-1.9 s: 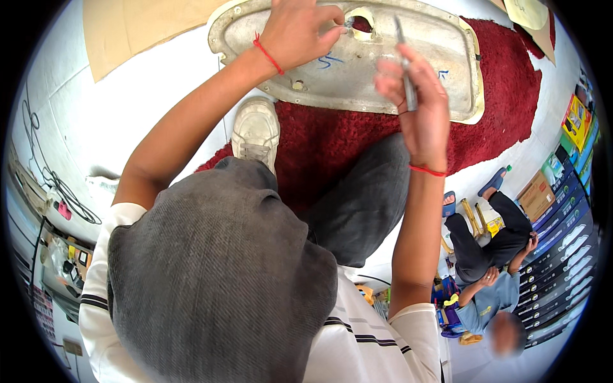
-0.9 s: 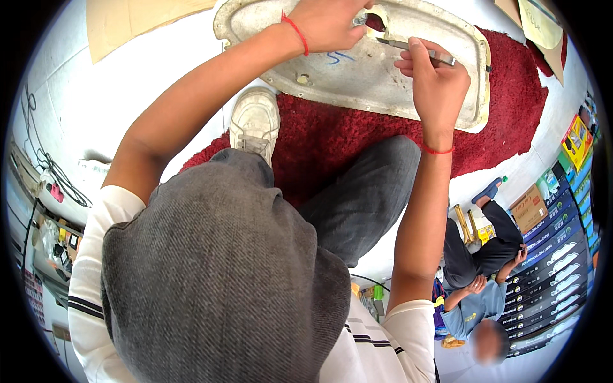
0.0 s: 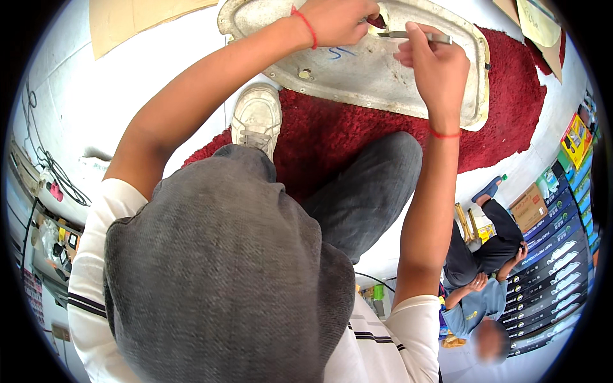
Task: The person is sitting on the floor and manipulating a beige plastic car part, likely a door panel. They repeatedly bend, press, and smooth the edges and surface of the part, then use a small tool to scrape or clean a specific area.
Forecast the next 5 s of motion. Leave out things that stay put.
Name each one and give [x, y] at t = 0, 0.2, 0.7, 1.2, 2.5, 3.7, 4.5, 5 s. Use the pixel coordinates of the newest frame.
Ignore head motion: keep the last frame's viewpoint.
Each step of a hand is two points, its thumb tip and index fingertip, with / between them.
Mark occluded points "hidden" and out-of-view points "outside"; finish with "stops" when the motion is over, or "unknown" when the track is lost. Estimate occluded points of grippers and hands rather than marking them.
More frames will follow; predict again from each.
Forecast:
slim metal utility knife: [415, 35] [431, 47] [398, 45] [397, 42] [439, 37] [434, 46] [401, 57] [397, 51]
left hand: [364, 23]/[368, 15] [368, 22]/[366, 21] [368, 24]/[365, 22] [371, 26]/[366, 21] [371, 22]/[365, 36] [357, 3]/[349, 10] [377, 18]/[364, 12] [379, 20]/[364, 18]
right hand: [415, 29]/[410, 32] [423, 44]/[416, 37] [406, 53]/[399, 45] [403, 48]/[397, 41] [430, 38]/[427, 34] [430, 48]/[423, 42] [406, 67]/[410, 75] [402, 59]/[402, 65]

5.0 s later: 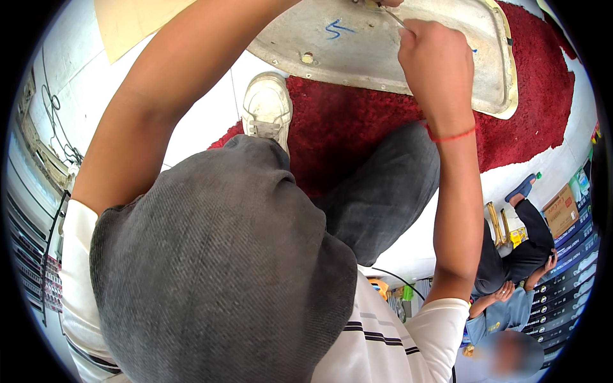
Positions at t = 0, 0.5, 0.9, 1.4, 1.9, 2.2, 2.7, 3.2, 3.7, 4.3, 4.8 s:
slim metal utility knife: [401, 23] [412, 30] hidden hidden hidden hidden hidden outside outside [451, 42] [453, 187]
left hand: outside outside outside/[368, 4] outside/[369, 2] outside outside outside outside outside outside outside
right hand: [407, 31]/[410, 39] [421, 38]/[422, 40] [467, 22]/[452, 22] [433, 7]/outside [437, 7]/[425, 5] [435, 7]/[423, 4] outside [425, 2]/outside [430, 0]/outside [443, 56]/[437, 38] [441, 165]/[433, 180]

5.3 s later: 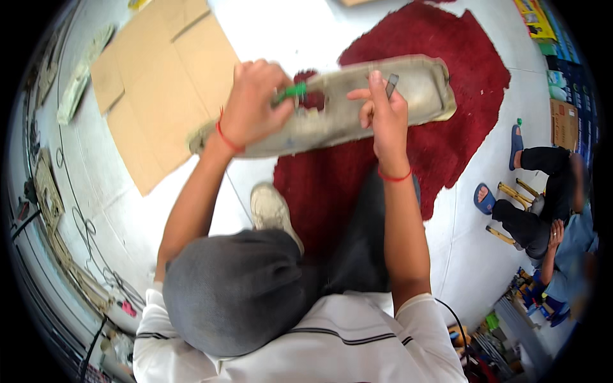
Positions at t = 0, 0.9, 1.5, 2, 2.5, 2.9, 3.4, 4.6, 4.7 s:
beige car door panel: [330, 105] [378, 114] stops
slim metal utility knife: [391, 87] [429, 166] [445, 176] [427, 165] [403, 157] [401, 156] [415, 156] [431, 155] [428, 156]
left hand: [286, 96]/[284, 89] [298, 206]/[289, 206] [294, 190]/[289, 194] [294, 187]/[292, 186] stops
right hand: [379, 78]/[361, 91] [434, 160]/[424, 155] [438, 165]/[431, 169] [417, 157]/[408, 154] [398, 157]/[392, 148] [398, 156]/[392, 147] [412, 154]/[407, 147] [411, 151]/[407, 150] [411, 151]/[405, 151]

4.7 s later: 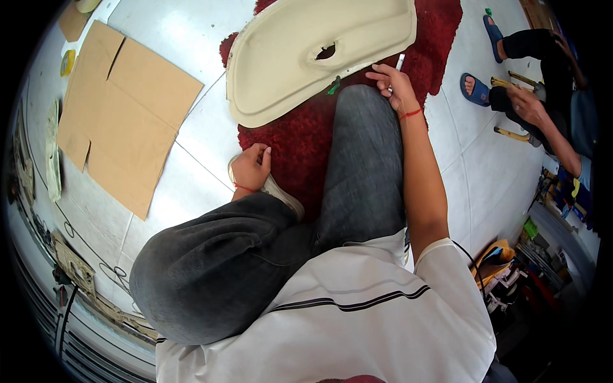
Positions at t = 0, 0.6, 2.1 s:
slim metal utility knife: [397, 67] [380, 59] [369, 61]
left hand: [268, 149]/[266, 150] [238, 106]/[250, 106] [256, 109]/[266, 103]
right hand: [376, 68]/[372, 71] [359, 59]/[365, 61] [344, 68]/[352, 66]

